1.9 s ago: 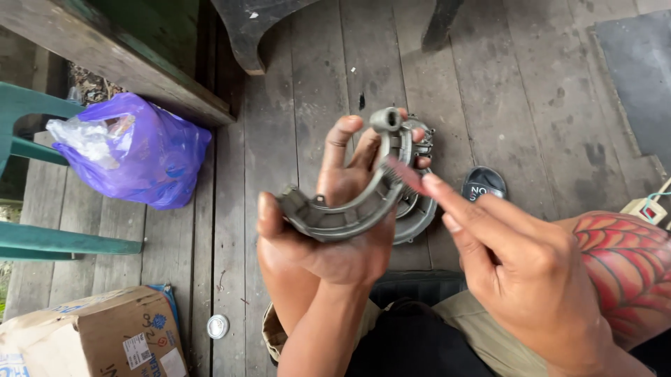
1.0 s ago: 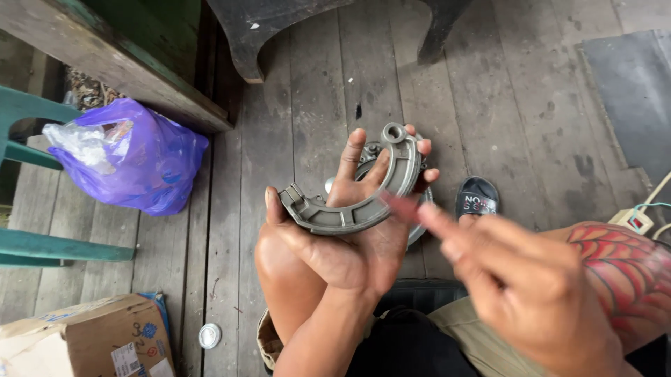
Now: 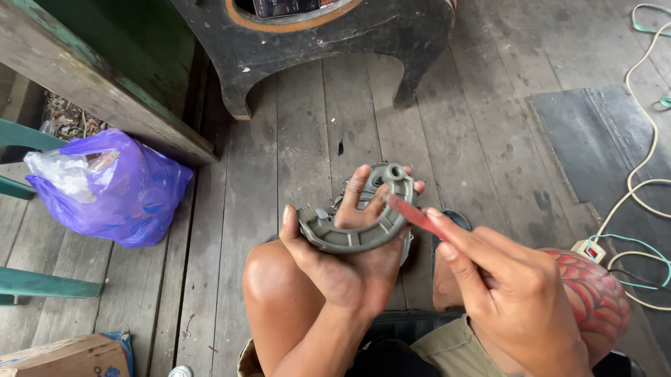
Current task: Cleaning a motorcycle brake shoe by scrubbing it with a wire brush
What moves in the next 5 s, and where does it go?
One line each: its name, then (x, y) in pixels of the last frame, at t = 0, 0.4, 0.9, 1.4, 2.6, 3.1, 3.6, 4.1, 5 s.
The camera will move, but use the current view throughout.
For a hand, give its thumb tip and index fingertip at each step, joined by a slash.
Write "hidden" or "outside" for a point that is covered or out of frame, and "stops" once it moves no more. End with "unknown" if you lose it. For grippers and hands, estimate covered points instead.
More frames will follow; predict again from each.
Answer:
curved gray metal brake shoe: (377, 234) (379, 245) (377, 250) (376, 239) (370, 192) (321, 193) (326, 196) (342, 195) (349, 201)
red-handled wire brush: (425, 222) (399, 240) (425, 216) (444, 213) (422, 241) (380, 240) (398, 229) (401, 235) (427, 229)
left hand: (289, 210)/(366, 176) (293, 234)/(374, 158) (293, 246)/(370, 158) (259, 231)/(362, 152) (389, 226)/(330, 175) (328, 211)/(313, 181) (352, 207)/(318, 188) (368, 183)/(351, 164) (390, 192)/(344, 160)
right hand: (446, 255)/(428, 217) (434, 272)/(416, 231) (445, 263)/(424, 223) (464, 249)/(450, 212) (434, 266)/(424, 224) (405, 276)/(393, 238) (421, 266)/(408, 229) (435, 262)/(416, 225) (449, 263)/(429, 229)

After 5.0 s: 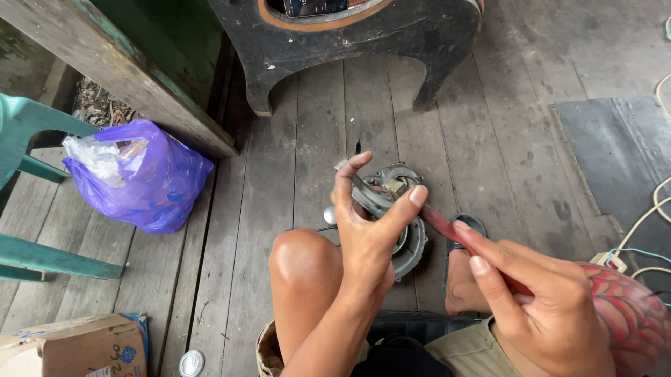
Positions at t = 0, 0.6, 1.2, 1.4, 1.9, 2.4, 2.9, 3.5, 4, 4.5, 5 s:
curved gray metal brake shoe: (375, 200) (373, 198) (372, 196) (372, 196) (370, 195) (363, 201) (358, 204) stops
red-handled wire brush: (453, 231) (431, 245) (450, 226) (452, 226) (450, 231) (432, 247) (438, 242) (435, 246) (436, 234) (434, 232) (424, 244)
left hand: (418, 192)/(371, 160) (409, 192)/(371, 158) (404, 191)/(372, 159) (403, 191)/(372, 159) (402, 192)/(370, 162) (397, 192)/(358, 166) (394, 195)/(340, 169) (396, 193)/(343, 168) (395, 190)/(344, 168) stops
right hand: (473, 267)/(455, 232) (464, 271)/(446, 235) (470, 264)/(452, 226) (474, 258)/(457, 226) (466, 268)/(449, 232) (461, 273)/(444, 240) (465, 266)/(450, 233) (460, 270)/(444, 235) (463, 264)/(445, 233) (458, 266)/(440, 231) (456, 268)/(438, 231)

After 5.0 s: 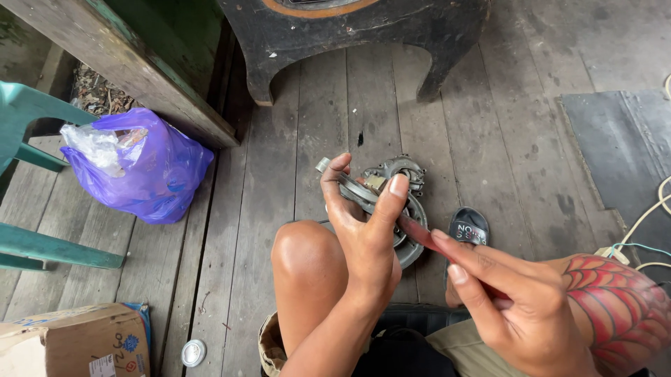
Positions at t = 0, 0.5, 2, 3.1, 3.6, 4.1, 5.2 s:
red-handled wire brush: (430, 240) (434, 232) (428, 238) (449, 222) (435, 238) (431, 237) (441, 224)
left hand: (396, 182)/(352, 159) (397, 182)/(350, 160) (392, 178)/(359, 160) (392, 177)/(366, 163) (392, 179)/(363, 163) (393, 180)/(360, 163) (391, 178)/(357, 162)

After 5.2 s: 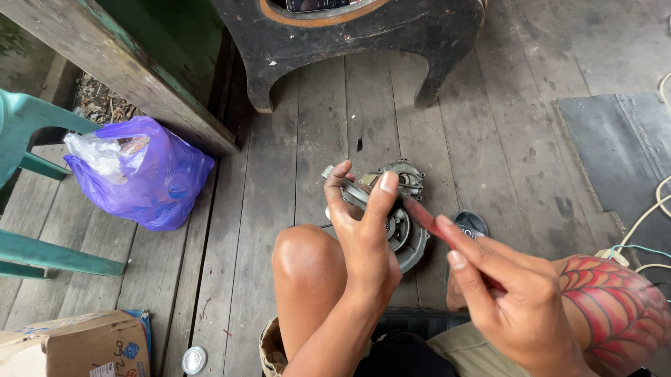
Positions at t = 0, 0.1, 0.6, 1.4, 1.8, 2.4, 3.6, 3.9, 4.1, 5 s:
red-handled wire brush: (433, 225) (427, 231) (433, 221) (428, 225) (434, 218) (426, 223) (429, 224) (417, 240) (426, 231) (420, 235)

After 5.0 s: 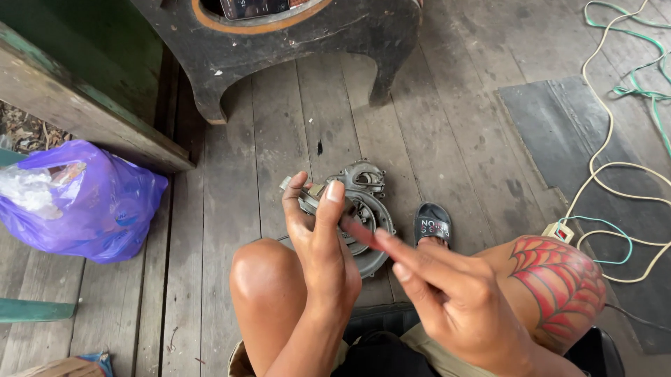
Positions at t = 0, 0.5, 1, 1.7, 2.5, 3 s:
red-handled wire brush: (369, 238) (368, 242) (379, 234) (391, 223) stops
left hand: (331, 190)/(307, 176) (334, 190)/(310, 176) (336, 192)/(312, 178) (336, 193)/(313, 179) (338, 186)/(321, 174) (342, 186)/(324, 174)
right hand: (402, 265)/(385, 229) (404, 268)/(385, 233) (408, 267)/(390, 232) (412, 261)/(395, 227) (417, 258)/(399, 223) (419, 257)/(402, 222)

